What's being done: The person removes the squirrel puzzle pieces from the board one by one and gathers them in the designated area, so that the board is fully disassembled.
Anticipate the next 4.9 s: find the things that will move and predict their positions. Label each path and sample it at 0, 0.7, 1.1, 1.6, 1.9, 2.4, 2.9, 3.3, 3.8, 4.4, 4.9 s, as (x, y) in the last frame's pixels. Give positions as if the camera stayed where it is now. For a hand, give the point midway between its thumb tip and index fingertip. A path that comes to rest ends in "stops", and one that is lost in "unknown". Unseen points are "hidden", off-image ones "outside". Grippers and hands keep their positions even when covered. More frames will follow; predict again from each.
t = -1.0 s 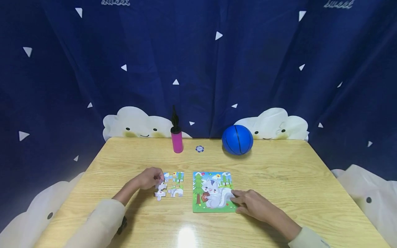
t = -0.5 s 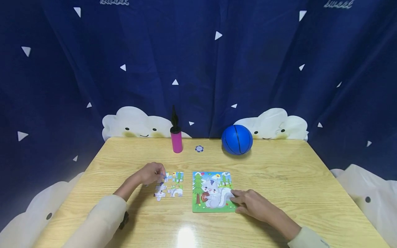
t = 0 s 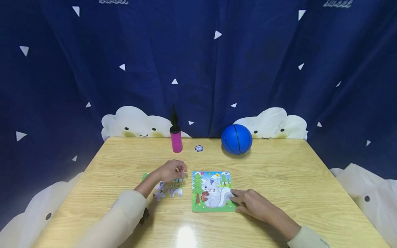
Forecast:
tree and squirrel cheek puzzle piece: (201, 190) (201, 190) (201, 190) (202, 190) (201, 189) (201, 189) (201, 188) (197, 183) (168, 179) (148, 186) (143, 190)
left hand: (186, 174) (205, 183) (206, 186) (207, 184) (207, 184) (207, 184) (207, 182) (200, 176) (172, 173) (153, 180) (149, 185)
right hand: (234, 204) (234, 204) (234, 204) (234, 204) (233, 203) (216, 202) (209, 210) stops

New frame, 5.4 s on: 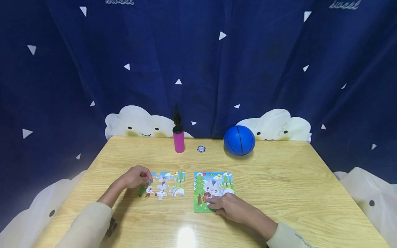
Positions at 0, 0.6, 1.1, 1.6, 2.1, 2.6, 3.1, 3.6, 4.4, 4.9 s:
tail and grass corner puzzle piece: (228, 203) (228, 203) (228, 203) (228, 203) (228, 203) (228, 202) (228, 201) (226, 200) (208, 196) (185, 199)
left hand: (153, 181) (169, 172) (202, 174) (222, 186) (226, 193) (227, 194) (228, 194) (228, 192) (209, 185) (187, 188)
right hand: (212, 210) (218, 205) (232, 203) (236, 203) stops

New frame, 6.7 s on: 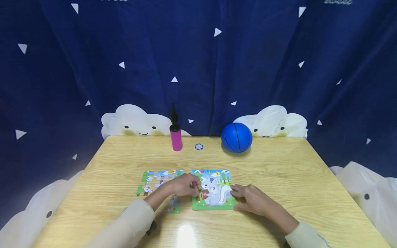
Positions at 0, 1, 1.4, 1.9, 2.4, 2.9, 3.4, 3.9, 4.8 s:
squirrel body puzzle piece: (213, 200) (213, 200) (214, 199) (214, 199) (205, 195) (179, 193) (160, 203) (158, 205) (159, 206)
left hand: (200, 192) (212, 194) (211, 193) (213, 195) (203, 189) (177, 186) (160, 195) (157, 198) (169, 189)

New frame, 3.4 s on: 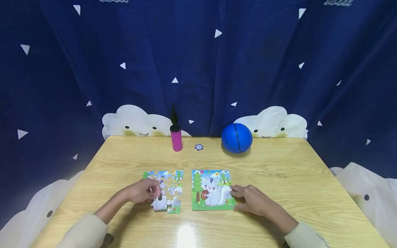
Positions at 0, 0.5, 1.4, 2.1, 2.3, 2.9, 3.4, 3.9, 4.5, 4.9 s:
acorn and grass corner puzzle piece: (201, 200) (201, 200) (201, 200) (201, 200) (201, 200) (201, 200) (201, 199) (198, 196) (172, 198) (148, 201)
left hand: (160, 195) (157, 198) (169, 189) (197, 191) (200, 192) (201, 195) (203, 191) (198, 187) (172, 188) (151, 191)

